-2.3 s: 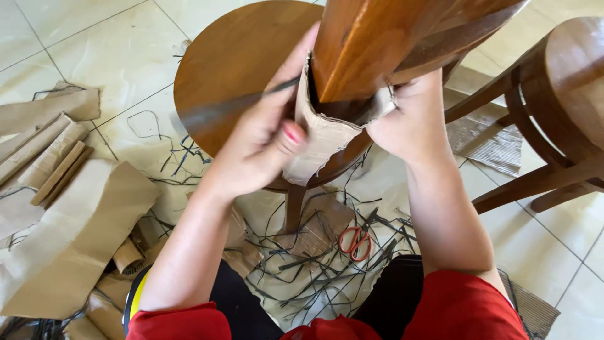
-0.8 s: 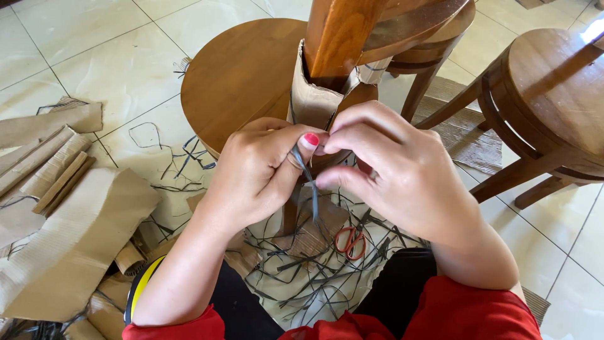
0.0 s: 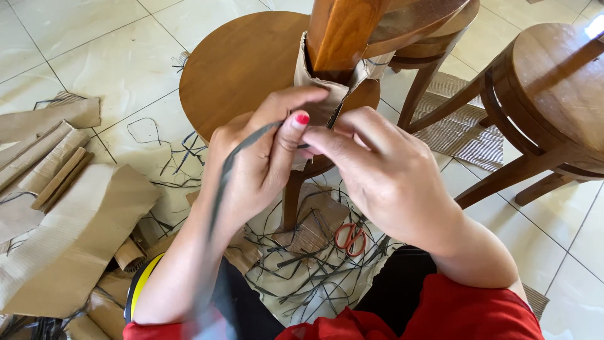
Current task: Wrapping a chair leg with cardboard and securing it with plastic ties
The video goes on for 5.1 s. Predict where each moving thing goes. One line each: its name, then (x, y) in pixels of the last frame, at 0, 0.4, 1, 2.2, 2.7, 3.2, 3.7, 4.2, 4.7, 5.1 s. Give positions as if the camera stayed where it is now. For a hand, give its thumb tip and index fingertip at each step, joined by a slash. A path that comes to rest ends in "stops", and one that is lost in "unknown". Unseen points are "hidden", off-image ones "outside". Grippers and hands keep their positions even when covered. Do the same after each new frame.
dark gray plastic tie: (264, 130) (270, 118) (309, 116) (248, 171) (224, 173) (259, 182) (263, 179) (275, 179) (291, 178) (299, 176)
left hand: (306, 116)/(318, 92) (305, 116)/(296, 59) (302, 171)/(324, 150) (256, 180)/(258, 191) (227, 181)/(239, 196) (265, 200)/(268, 211) (267, 199)/(273, 207) (272, 201)/(281, 209) (283, 207)/(286, 214) (283, 206)/(285, 214)
right hand: (329, 145)/(311, 130) (340, 147)/(322, 136) (348, 167)/(341, 161) (353, 152)/(349, 152) (360, 156)/(360, 161) (379, 152)/(355, 147) (360, 175)/(350, 182) (347, 182)/(339, 186) (342, 182)/(336, 187) (345, 186)/(342, 198)

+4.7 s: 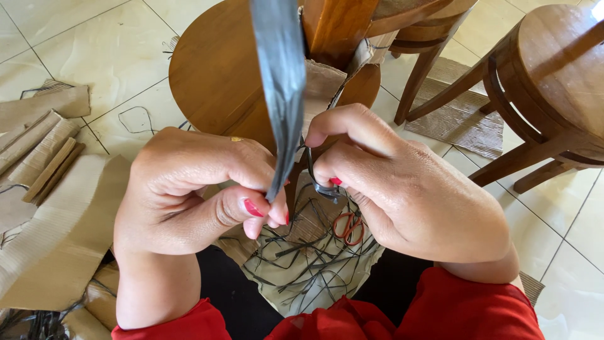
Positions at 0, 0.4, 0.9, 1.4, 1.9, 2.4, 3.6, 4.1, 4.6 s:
folded brown cardboard sleeve: (319, 91) (319, 91) (319, 91) (319, 91) (319, 91) (319, 91) (307, 92) (307, 88) (305, 80)
dark gray plastic tie: (281, 172) (290, 170) (255, 169) (259, 153) (262, 149) (258, 159) (314, 132) (356, 100) (357, 94)
left hand: (272, 203)/(276, 211) (273, 202)/(275, 211) (254, 187)/(258, 190) (245, 159)/(248, 165) (242, 143)/(247, 151) (204, 128)/(213, 134) (298, 130)/(306, 120) (308, 134)/(327, 127) (318, 123)/(344, 98)
right hand: (336, 176)/(329, 181) (339, 179)/(335, 192) (347, 177)/(338, 188) (370, 141)/(351, 129) (336, 162)/(364, 171) (342, 216)/(371, 209) (316, 105)/(336, 108) (328, 103)/(345, 102) (343, 104)/(353, 100)

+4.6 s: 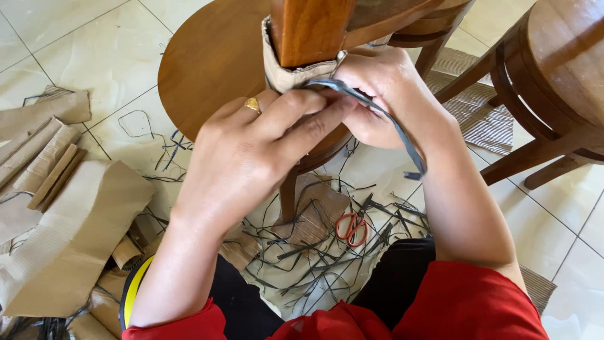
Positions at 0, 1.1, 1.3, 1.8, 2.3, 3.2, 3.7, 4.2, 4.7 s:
dark gray plastic tie: (351, 93) (304, 156) (324, 142) (337, 126) (397, 110) (292, 114) stops
left hand: (311, 125)/(337, 98) (301, 131)/(298, 126) (302, 117)/(298, 111) (308, 121)/(314, 114) (307, 124)/(293, 128) (302, 124)/(294, 124) (300, 123)/(291, 126) (297, 127)/(291, 125) (296, 127)/(290, 123)
right hand: (338, 103)/(348, 99) (313, 98)/(330, 104) (319, 113)/(347, 120) (283, 224)/(339, 210) (268, 156)/(292, 153) (295, 133)/(302, 131) (297, 133)/(303, 134) (293, 134)/(300, 140) (293, 136)/(299, 138)

